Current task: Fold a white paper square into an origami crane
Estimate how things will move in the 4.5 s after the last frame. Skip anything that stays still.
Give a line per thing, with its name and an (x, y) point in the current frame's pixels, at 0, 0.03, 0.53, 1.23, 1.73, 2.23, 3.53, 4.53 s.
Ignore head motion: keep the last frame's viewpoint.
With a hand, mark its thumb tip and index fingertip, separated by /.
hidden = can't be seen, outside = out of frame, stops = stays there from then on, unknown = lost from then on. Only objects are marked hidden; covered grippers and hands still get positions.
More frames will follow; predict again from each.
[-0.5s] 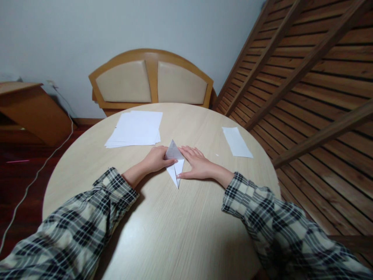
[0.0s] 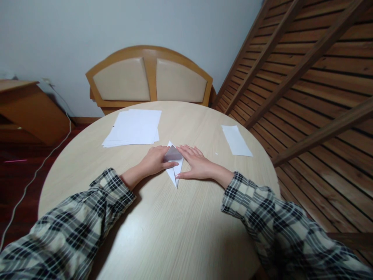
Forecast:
folded white origami paper: (174, 164) (174, 164) (174, 164) (174, 161) (175, 156) stops
left hand: (176, 163)/(173, 158) (176, 163)/(173, 158) (176, 163)/(173, 158) (170, 156)/(167, 143) (173, 171)/(175, 163) (173, 172)/(173, 162) (174, 176)/(173, 161) (177, 179)/(174, 160)

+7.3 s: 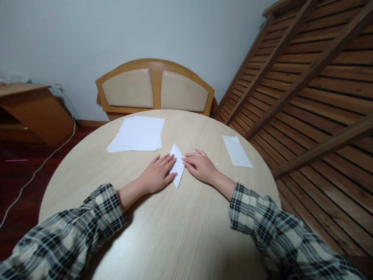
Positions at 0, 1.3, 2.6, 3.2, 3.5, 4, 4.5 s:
left hand: (177, 173)/(177, 160) (177, 176)/(174, 157) (176, 176)/(180, 166) (176, 176)/(179, 169) (175, 174)/(177, 170) (174, 172)/(173, 173) (173, 169)/(171, 171)
right hand: (185, 164)/(181, 163) (184, 149)/(176, 147) (184, 174)/(180, 165) (183, 173)/(179, 168) (183, 173)/(181, 169) (183, 172)/(183, 173) (184, 168)/(184, 169)

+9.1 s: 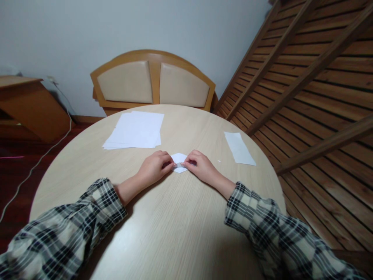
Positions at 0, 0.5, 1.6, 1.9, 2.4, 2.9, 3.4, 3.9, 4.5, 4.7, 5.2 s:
left hand: (174, 164)/(171, 167) (175, 162)/(171, 166) (174, 162)/(170, 165) (174, 163)/(170, 165) (173, 163)/(170, 162) (168, 163)/(172, 163) (176, 164)/(173, 160) stops
right hand: (182, 163)/(184, 166) (182, 162)/(184, 165) (181, 160)/(184, 165) (181, 161)/(183, 164) (180, 162)/(183, 164) (182, 162)/(185, 164) (181, 161)/(184, 164) (185, 161)/(186, 160) (196, 160)/(189, 158) (186, 159)/(185, 157) (183, 162)/(182, 159)

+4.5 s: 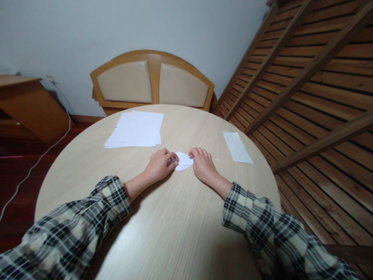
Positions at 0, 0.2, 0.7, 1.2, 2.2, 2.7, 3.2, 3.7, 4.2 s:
left hand: (176, 163)/(177, 161) (176, 163)/(177, 161) (176, 163)/(175, 159) (175, 163)/(174, 160) (171, 163)/(174, 160) (168, 163)/(172, 161) (172, 166)/(178, 165) (173, 168)/(175, 164) (177, 170)/(178, 161)
right hand: (196, 159)/(189, 157) (186, 158)/(185, 156) (183, 161)/(182, 158) (197, 160)/(190, 158) (180, 161)/(185, 160) (187, 161)/(185, 159) (190, 161)/(179, 159) (193, 162)/(183, 164) (189, 169)/(180, 165)

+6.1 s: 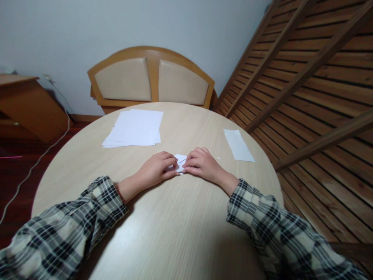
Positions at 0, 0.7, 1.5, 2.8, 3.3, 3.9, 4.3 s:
left hand: (179, 173)/(177, 169) (176, 165)/(175, 168) (178, 171)/(177, 169) (176, 164)/(174, 167) stops
right hand: (183, 170)/(184, 169) (184, 164)/(187, 167) (184, 169)/(184, 170) (181, 163)/(182, 166) stops

